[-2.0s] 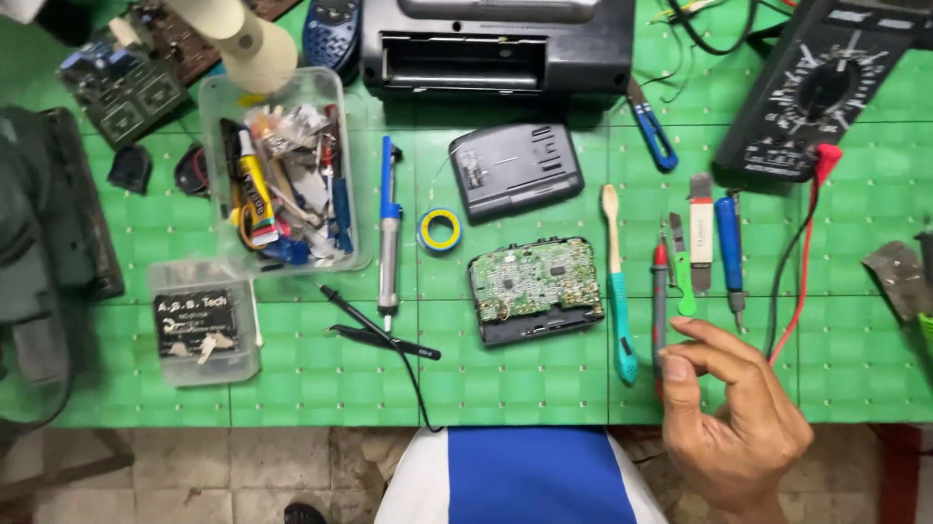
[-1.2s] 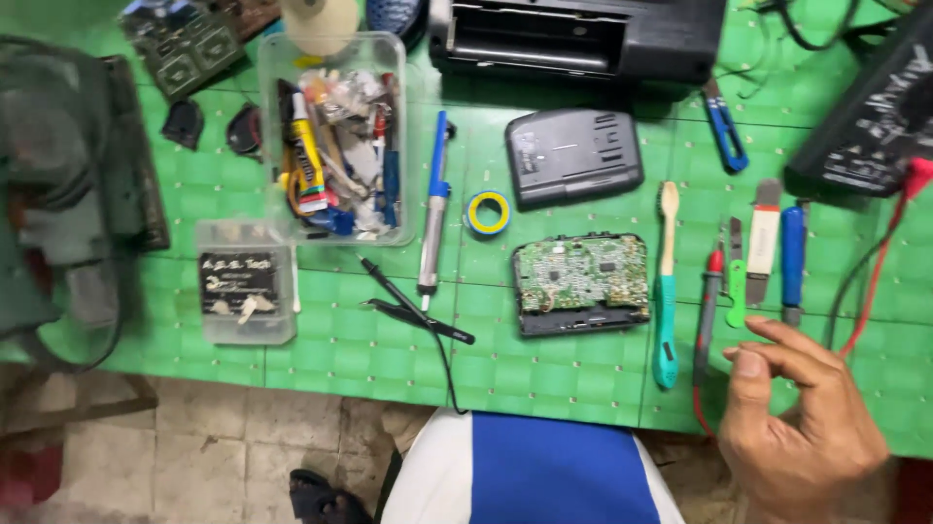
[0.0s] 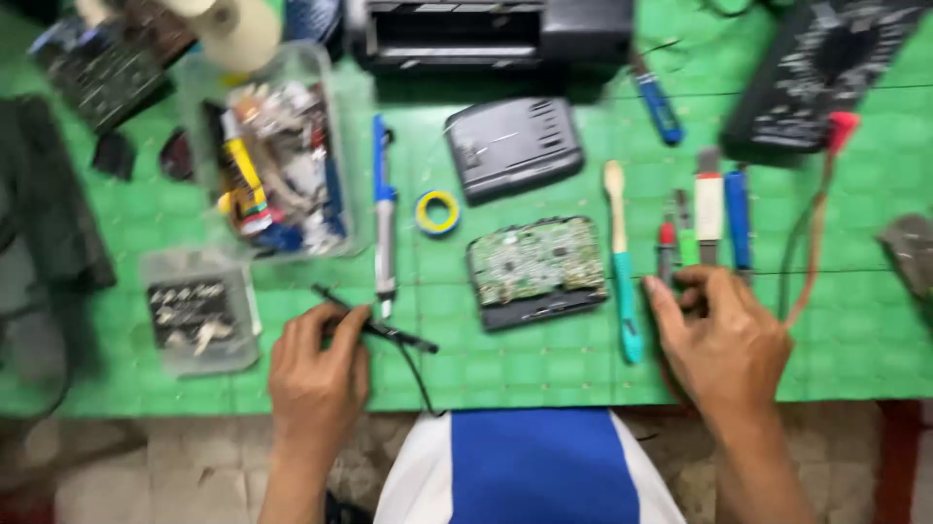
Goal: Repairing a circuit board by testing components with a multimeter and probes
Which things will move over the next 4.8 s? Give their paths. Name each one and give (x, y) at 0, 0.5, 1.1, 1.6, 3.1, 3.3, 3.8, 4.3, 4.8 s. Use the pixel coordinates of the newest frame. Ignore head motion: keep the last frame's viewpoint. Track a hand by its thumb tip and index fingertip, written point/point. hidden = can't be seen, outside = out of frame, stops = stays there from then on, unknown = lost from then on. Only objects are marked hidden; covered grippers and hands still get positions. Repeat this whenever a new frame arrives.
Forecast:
black multimeter probe: (354, 314) (332, 337) (435, 326) (432, 312) (443, 281) (435, 284) (434, 293) (441, 295) (446, 298)
red and grey multimeter probe: (666, 277) (716, 277) (682, 347) (597, 284) (613, 261) (612, 258) (617, 265) (632, 261) (656, 262)
left hand: (351, 341)/(365, 306) (365, 353)/(349, 343) (436, 333)/(445, 308) (431, 316)/(438, 290) (434, 316)/(440, 288) (430, 314)/(438, 284) (430, 316)/(441, 288) stops
right hand: (654, 281)/(685, 280) (720, 278)/(755, 251) (642, 315)/(675, 298) (567, 306)/(580, 256) (569, 286)/(599, 248) (571, 279)/(606, 243) (586, 269)/(613, 244) (602, 249)/(618, 237) (612, 251)/(638, 235)

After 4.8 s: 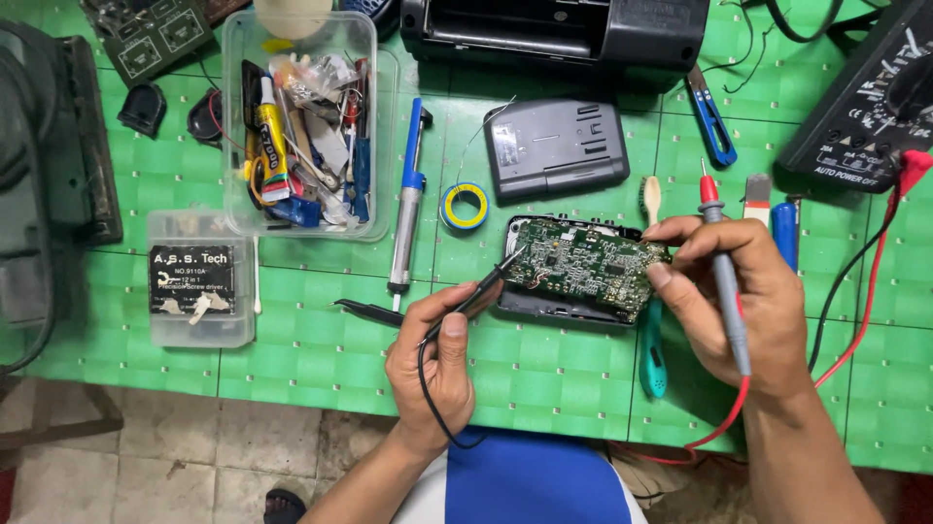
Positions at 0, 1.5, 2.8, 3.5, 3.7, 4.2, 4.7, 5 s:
black multimeter probe: (477, 293) (448, 315) (479, 345) (478, 303) (479, 302) (494, 300) (505, 259) (504, 263)
red and grey multimeter probe: (725, 277) (684, 433) (708, 252) (679, 326) (675, 322) (708, 394) (658, 371) (663, 379)
green circuit board: (586, 266) (568, 343) (579, 250) stops
left hand: (455, 317)/(466, 291) (460, 349)/(470, 329) (470, 373)/(490, 327) (485, 311)/(490, 286) (491, 309)/(492, 283) (513, 309)/(514, 281) (522, 263)/(539, 256) (520, 266)/(540, 262)
right hand: (655, 271)/(687, 255) (643, 427)/(643, 416) (654, 235)/(653, 214) (603, 328)/(650, 280) (616, 312)/(645, 277) (702, 402)/(663, 325) (610, 332)/(628, 316) (616, 335)/(631, 328)

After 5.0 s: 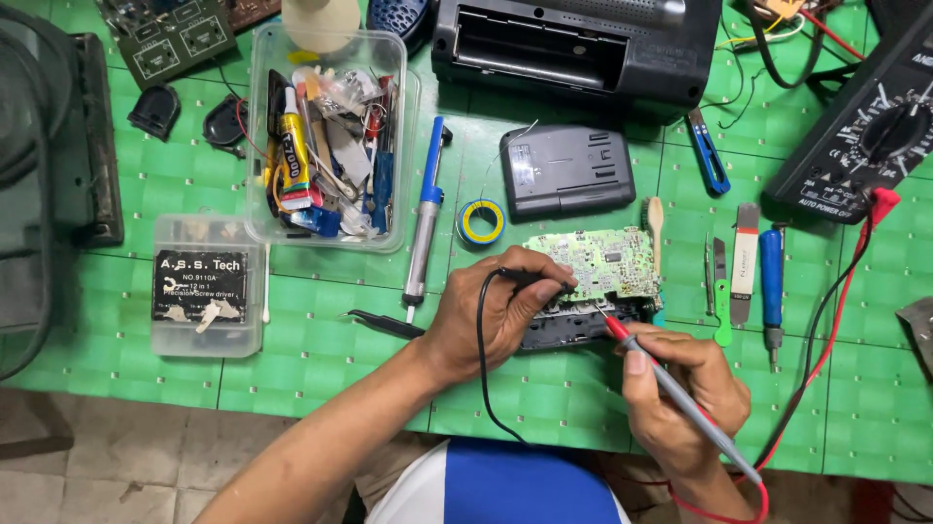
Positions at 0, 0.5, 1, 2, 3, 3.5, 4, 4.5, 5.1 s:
black multimeter probe: (534, 279) (541, 284) (545, 285) stops
left hand: (551, 283)/(567, 279) (563, 292)/(564, 281) stops
right hand: (633, 351)/(646, 344) (631, 343)/(641, 336) (624, 340)/(633, 329) (627, 342)/(637, 334) (626, 342)/(638, 334) (627, 342)/(636, 333) stops

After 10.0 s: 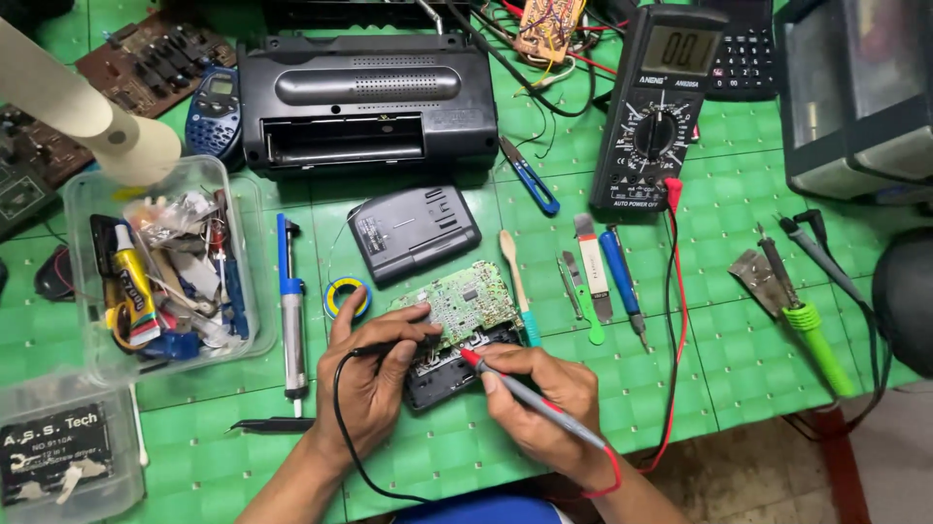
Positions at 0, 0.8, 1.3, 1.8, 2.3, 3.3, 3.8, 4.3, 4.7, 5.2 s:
black multimeter probe: (391, 346) (391, 347) (390, 347) (379, 340) (377, 338) (377, 344) (377, 344) (380, 341) (380, 341) (355, 344)
left hand: (409, 341)/(422, 338) (409, 340)/(422, 340) (413, 337)/(431, 331) (397, 339)/(416, 330) (394, 336)/(414, 332) (395, 336)/(420, 332) (396, 338)/(417, 336) (404, 338)/(425, 331) (395, 339)/(413, 335) (367, 340)/(395, 331)

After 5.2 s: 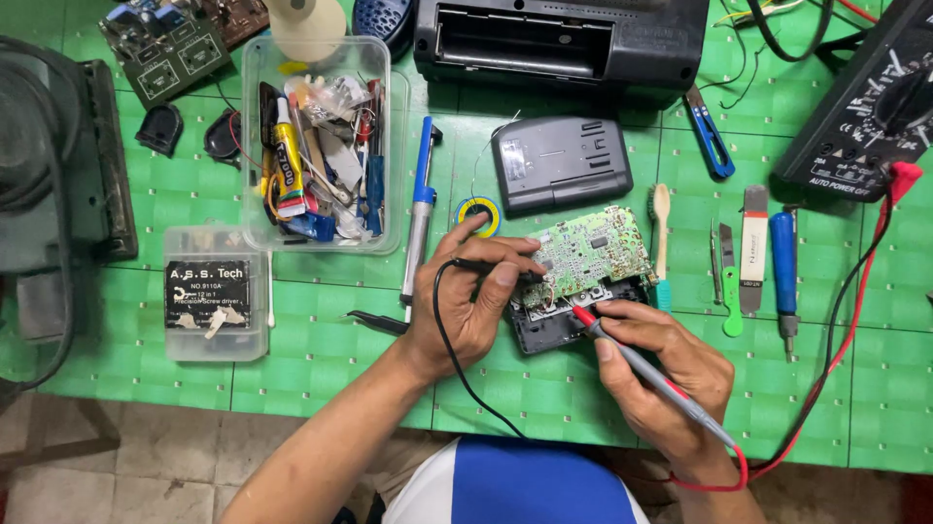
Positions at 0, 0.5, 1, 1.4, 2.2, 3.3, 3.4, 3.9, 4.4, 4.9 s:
black multimeter probe: (491, 268) (491, 275) (501, 279) (501, 279) (504, 282) (504, 282) (503, 282) (461, 263) (446, 258) (455, 260)
red and grey multimeter probe: (653, 376) (647, 375) (646, 375) (645, 375) (647, 377) (645, 376) (646, 377) (657, 379) (658, 380) (731, 404)
green circuit board: (586, 252) (580, 252) (581, 252) (581, 253) (593, 254) (593, 254) (593, 254) (569, 257) stops
left hand: (509, 267)/(532, 265) (506, 273)/(526, 286) (517, 276)/(533, 287) (522, 278)/(537, 288) (523, 277)/(542, 286) (524, 279)/(534, 287) (521, 277)/(535, 286) (472, 258)/(495, 257) (457, 250)/(485, 238) (463, 255)/(487, 245)
right hand: (601, 339)/(606, 328) (593, 342)/(600, 326) (594, 342)/(598, 329) (594, 342)/(599, 329) (596, 343)/(601, 332) (595, 344)/(600, 333) (596, 344)/(600, 333) (606, 344)/(611, 333) (610, 342)/(617, 331) (698, 360)/(699, 328)

